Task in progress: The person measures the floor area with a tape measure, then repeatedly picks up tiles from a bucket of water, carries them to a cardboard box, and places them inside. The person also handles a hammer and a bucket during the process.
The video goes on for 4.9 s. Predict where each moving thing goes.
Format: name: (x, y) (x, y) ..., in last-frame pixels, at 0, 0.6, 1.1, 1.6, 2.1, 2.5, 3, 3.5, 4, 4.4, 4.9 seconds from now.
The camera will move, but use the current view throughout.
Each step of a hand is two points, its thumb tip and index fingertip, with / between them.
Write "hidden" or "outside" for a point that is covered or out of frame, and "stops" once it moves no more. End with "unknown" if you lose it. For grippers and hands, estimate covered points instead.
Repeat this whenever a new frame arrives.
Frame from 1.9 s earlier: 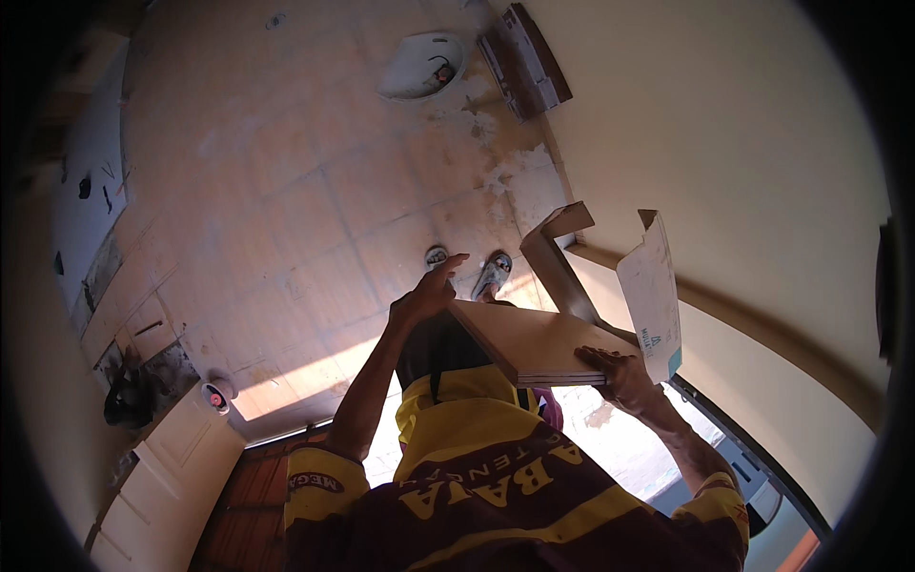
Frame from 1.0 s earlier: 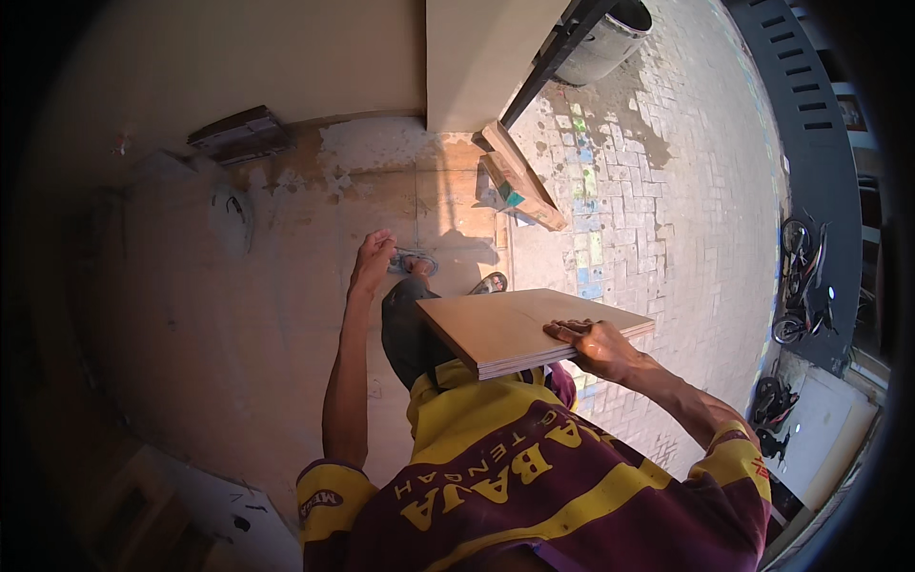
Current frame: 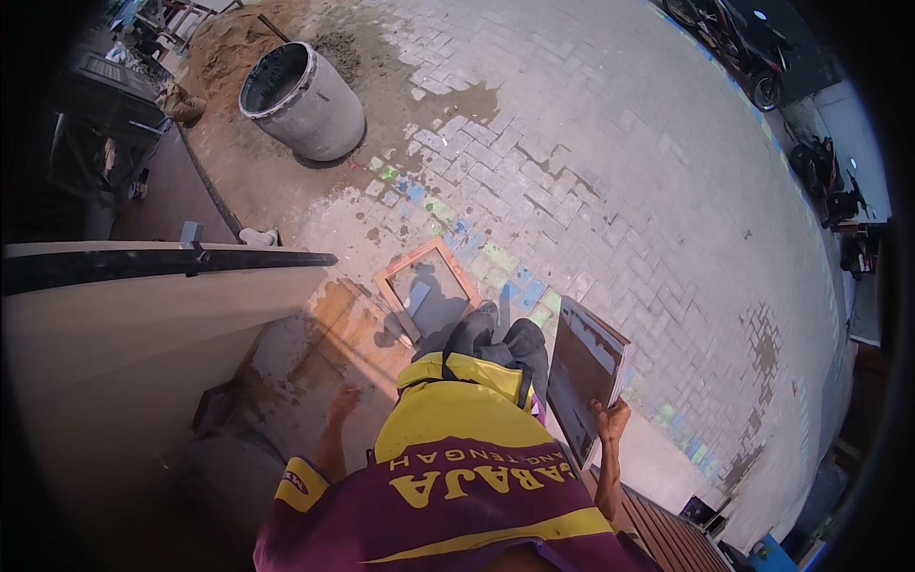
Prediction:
stack of beige ceramic tiles: (586, 375) (644, 247) (546, 69) (369, 9) (295, 40) (285, 57) (279, 67) (278, 67) (284, 93) (304, 109) (326, 120)
left hand: (364, 390)/(365, 388) (470, 252)/(459, 253) (454, 104)/(460, 111) (362, 30)/(372, 12) (308, 65)/(308, 50) (293, 77)/(288, 65) (282, 82)/(279, 71) (285, 84)/(281, 71) (292, 97)/(296, 100) (296, 117)/(300, 126) (296, 116)/(300, 125)
right hand: (603, 405)/(610, 398) (661, 282)/(668, 275) (576, 71)/(574, 64) outside (304, 0)/(283, 16) (286, 21)/(274, 35) (276, 32)/(268, 43) (275, 32)/(265, 44) (282, 69)/(278, 74) (305, 89)/(302, 93) (324, 101)/(321, 103)

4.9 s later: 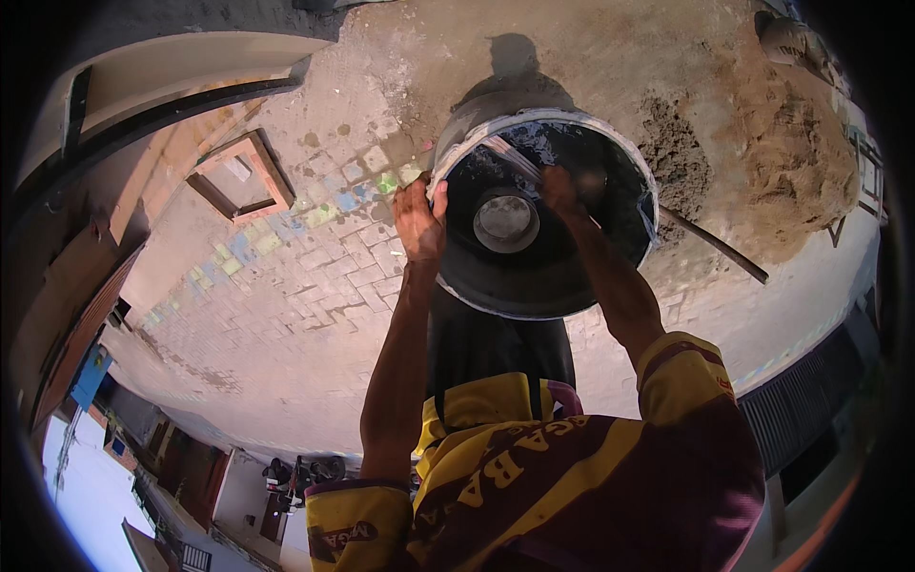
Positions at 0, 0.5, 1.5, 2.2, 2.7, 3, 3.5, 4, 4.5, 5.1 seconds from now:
brown cardboard tile packaging: (242, 177) (242, 177) (242, 177) (242, 177) (242, 177) (210, 213) (134, 329) (65, 290) (38, 252) hidden
left hand: (449, 181)/(433, 171) (446, 184)/(429, 174) (460, 175)/(440, 165) (330, 363)/(329, 361) (344, 411)/(358, 417) (287, 385)/(304, 390) (138, 349)/(142, 331) (59, 307)/(61, 293) (32, 265)/(34, 260) unknown
right hand: (549, 183)/(550, 175) (524, 167)/(524, 154) (664, 229)/(655, 220) (403, 244)/(397, 224) (285, 143)/(278, 144) (253, 213)/(254, 210) (129, 347)/(138, 332) (76, 313)/(75, 298) (42, 261)/(41, 247) unknown

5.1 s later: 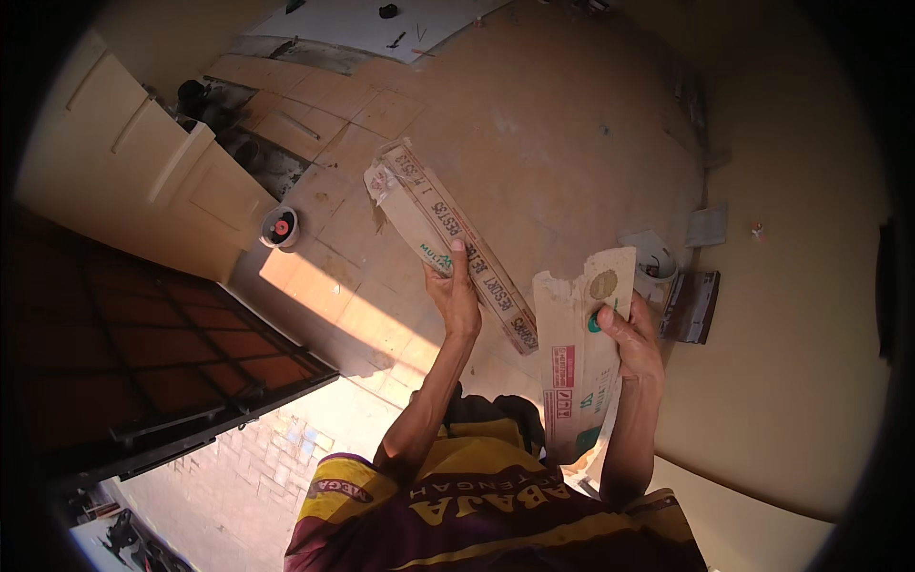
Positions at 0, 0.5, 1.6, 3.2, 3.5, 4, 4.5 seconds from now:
brown cardboard tile packaging: (550, 329) (592, 272) (663, 79) (669, 12) (671, 27) (662, 16) (696, 36)
left hand: (458, 246)/(452, 236) (537, 267)/(568, 274) (630, 82)/(627, 83) outside outside (660, 12)/(658, 18) (640, 25)/(636, 27)
right hand: (593, 301)/(585, 284) (598, 234)/(588, 233) (682, 62)/(670, 71) (672, 19)/(677, 22) (679, 10)/(682, 12) (669, 13)/(668, 22) (696, 44)/(699, 48)

